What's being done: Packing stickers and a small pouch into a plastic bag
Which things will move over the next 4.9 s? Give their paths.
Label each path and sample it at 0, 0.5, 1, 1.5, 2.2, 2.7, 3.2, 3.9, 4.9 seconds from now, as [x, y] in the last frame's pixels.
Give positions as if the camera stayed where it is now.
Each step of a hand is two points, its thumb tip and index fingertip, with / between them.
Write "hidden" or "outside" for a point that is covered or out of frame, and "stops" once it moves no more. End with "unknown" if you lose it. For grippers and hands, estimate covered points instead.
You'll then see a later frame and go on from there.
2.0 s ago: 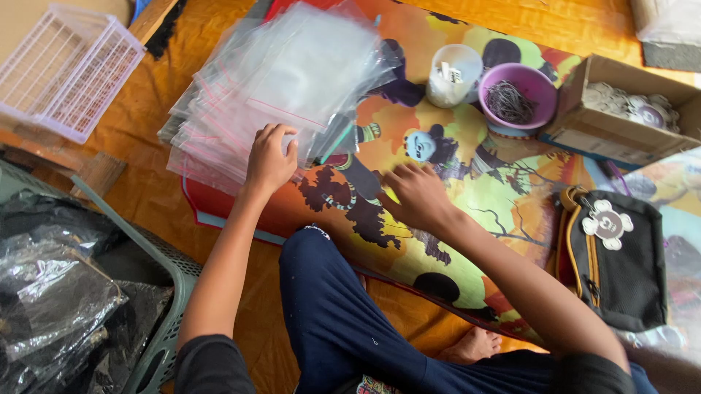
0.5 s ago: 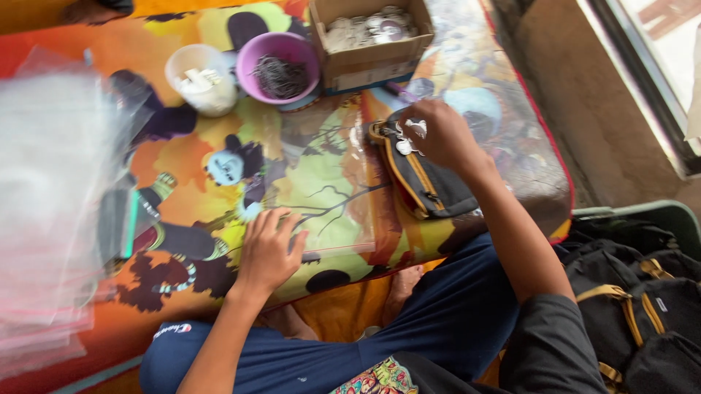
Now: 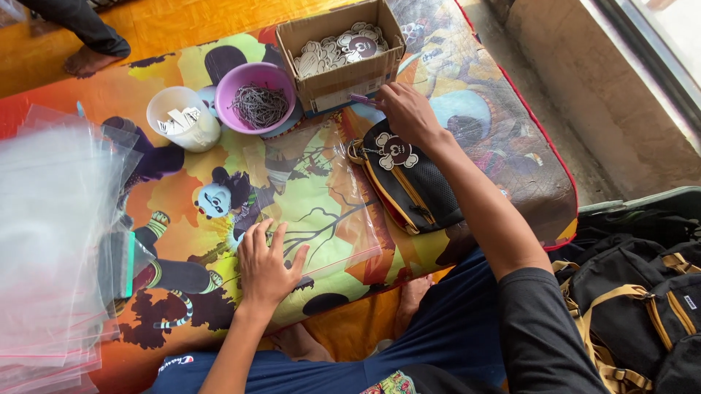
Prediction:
clear plastic zip bag: [323, 197] [304, 205] [302, 202] [301, 204] [303, 203] [304, 206] [307, 205] stops
purple pen: [376, 104] [315, 232] [299, 223] [295, 219] [261, 160] [307, 128] [324, 151] [340, 147] [366, 189]
left hand: [307, 248]/[283, 227] [298, 280]/[254, 226] [303, 286]/[247, 225] [303, 286]/[249, 224] [303, 286]/[264, 224] stops
right hand: [374, 103]/[381, 101] [327, 234]/[324, 226] [310, 225]/[309, 221] [305, 223]/[304, 219] [267, 165]/[268, 162] [316, 137]/[313, 130] [329, 159]/[328, 151] [346, 158]/[343, 152] [381, 207]/[378, 194]

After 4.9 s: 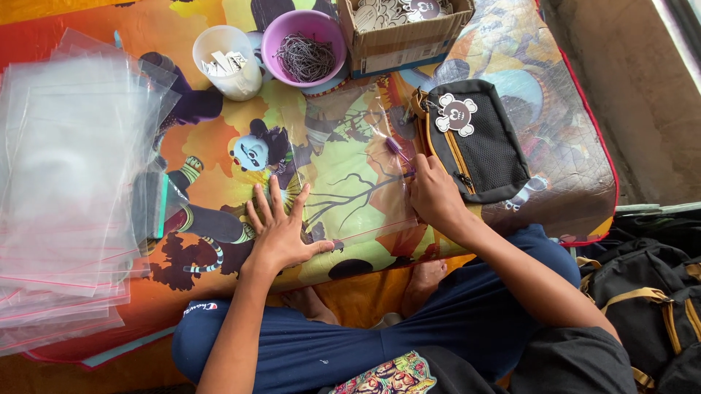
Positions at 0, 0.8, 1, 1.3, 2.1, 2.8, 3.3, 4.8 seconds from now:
purple pen: [405, 161] [372, 226] [415, 195] [389, 229] [417, 228] [352, 212] [343, 219] [387, 96]
left hand: [337, 248]/[307, 183] [337, 247]/[307, 183] [337, 247]/[306, 183] [337, 248]/[305, 182] [336, 248]/[305, 183] [337, 243]/[307, 186] [314, 230]/[306, 185] [328, 244]/[311, 186]
right hand: [419, 182]/[417, 168] [395, 250]/[384, 238] [434, 223]/[428, 209] [413, 254]/[404, 242] [447, 240]/[431, 231] [369, 212]/[360, 215] [365, 212]/[352, 216] [396, 119]/[393, 99]

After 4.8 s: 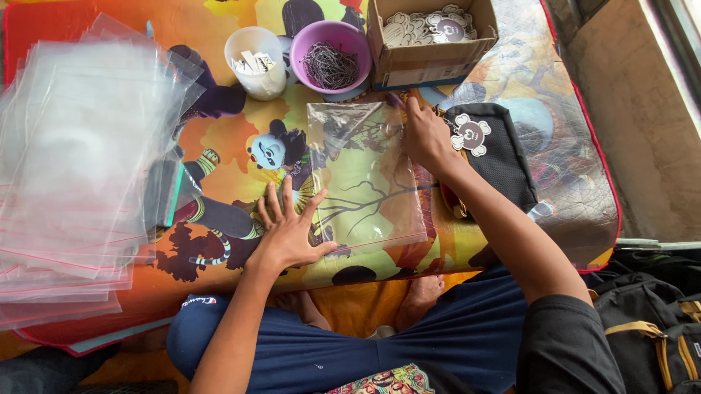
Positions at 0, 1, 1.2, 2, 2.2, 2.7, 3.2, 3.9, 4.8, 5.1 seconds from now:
purple pen: [406, 111] [390, 157] [402, 144] [394, 200] [424, 190] [427, 225] [396, 258] [358, 211] [326, 123] [337, 152]
left hand: [337, 249]/[326, 190] [338, 249]/[325, 191] [338, 250]/[325, 190] [337, 249]/[326, 191] [337, 249]/[326, 191] [340, 249]/[326, 190] [339, 250]/[326, 191] [320, 205]/[327, 194] [333, 249]/[321, 186] [334, 248]/[325, 188]
right hand: [413, 133]/[412, 114] [404, 181]/[397, 160] [396, 173]/[408, 155] [410, 225]/[406, 209] [435, 215]/[432, 200] [442, 252]/[440, 237] [413, 283]/[410, 271] [382, 219]/[367, 212] [343, 131]/[338, 123] [352, 161]/[347, 151]

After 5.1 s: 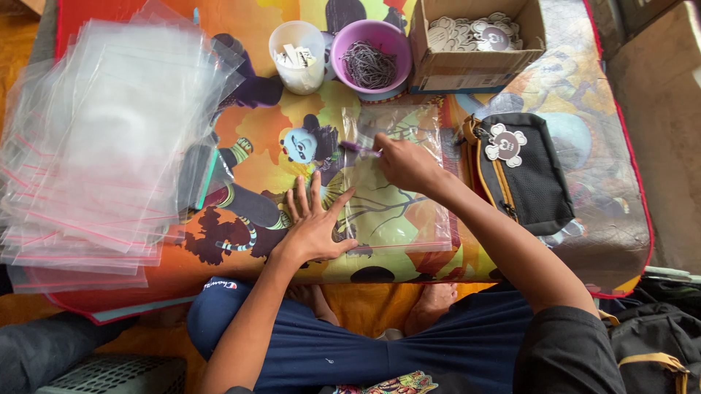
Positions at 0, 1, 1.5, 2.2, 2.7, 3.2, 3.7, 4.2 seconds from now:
clear plastic zip bag: [396, 178] [409, 198] [391, 176] [393, 175] [396, 172] [396, 169] stops
purple pen: [369, 152] [454, 184] [453, 179] [463, 193] [407, 204] [404, 190] [382, 228] [390, 211]
left hand: [358, 247]/[354, 186] [356, 196]/[353, 205] [335, 175]/[322, 164] [359, 209]/[359, 183] [377, 247]/[376, 213] [352, 201]/[364, 183] [340, 202]/[357, 175] [346, 221]/[363, 174]
right hand: [384, 162]/[379, 152] [452, 200]/[438, 200] [438, 192]/[441, 196] [470, 202]/[475, 205] [417, 224]/[416, 208] [422, 200]/[419, 193] [404, 228]/[393, 228] [412, 212]/[405, 214]

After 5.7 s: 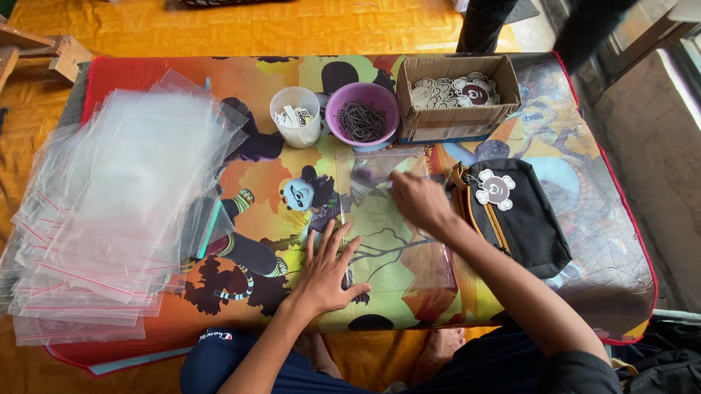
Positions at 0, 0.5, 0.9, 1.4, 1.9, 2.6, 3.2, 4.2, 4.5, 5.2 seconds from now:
purple pen: [383, 178] [428, 164] [429, 165] [426, 180] [416, 228] [434, 227] [410, 274] [463, 285] [405, 267] [384, 236]
left hand: [375, 289]/[360, 240] [377, 289]/[360, 240] [375, 289]/[360, 240] [376, 288]/[361, 240] [376, 288]/[362, 241] [374, 287]/[361, 239] [375, 287]/[361, 239] [374, 287]/[360, 241] [378, 282]/[361, 240] [353, 273]/[355, 224]
right hand: [396, 190]/[393, 186] [420, 187]/[415, 179] [436, 186]/[433, 173] [435, 201]/[431, 188] [432, 248]/[424, 225] [443, 259]/[439, 244] [432, 304]/[420, 288] [494, 302]/[485, 290] [429, 286]/[418, 271] [412, 246]/[400, 238]

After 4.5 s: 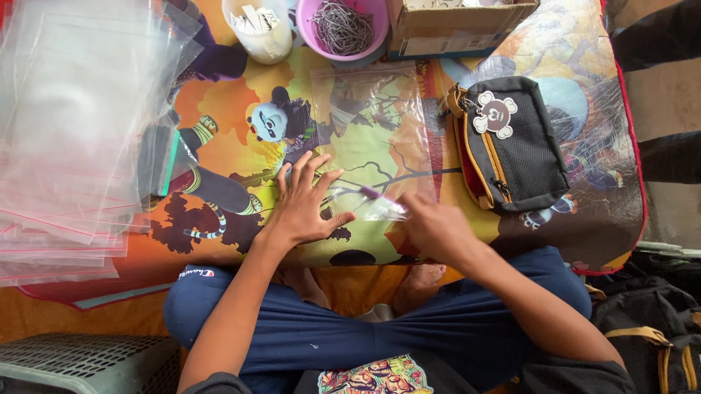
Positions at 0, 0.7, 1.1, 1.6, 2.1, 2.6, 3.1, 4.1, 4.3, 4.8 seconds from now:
clear plastic zip bag: [372, 142] [373, 143] [375, 150] [380, 154] [385, 159] [361, 171] [371, 153] [366, 143] [366, 143] [376, 145]
purple pen: [388, 202] [366, 170] [346, 89] [497, 84] [508, 58] stops
left hand: [358, 219]/[340, 174] [332, 210]/[333, 156] [339, 218]/[343, 166] [341, 220]/[357, 185] [347, 192]/[349, 190] [269, 142]/[262, 130] [369, 226]/[366, 223] [328, 201]/[325, 193] [328, 203]/[326, 196] [393, 199]/[382, 183]
right hand: [412, 222]/[402, 207] [395, 180]/[384, 172] [364, 107]/[358, 95] [523, 98]/[520, 82] [481, 140]/[474, 125] [413, 201]/[410, 203] [420, 180]/[432, 162] [425, 203]/[421, 185] [424, 202]/[421, 186] [495, 157]/[504, 149]

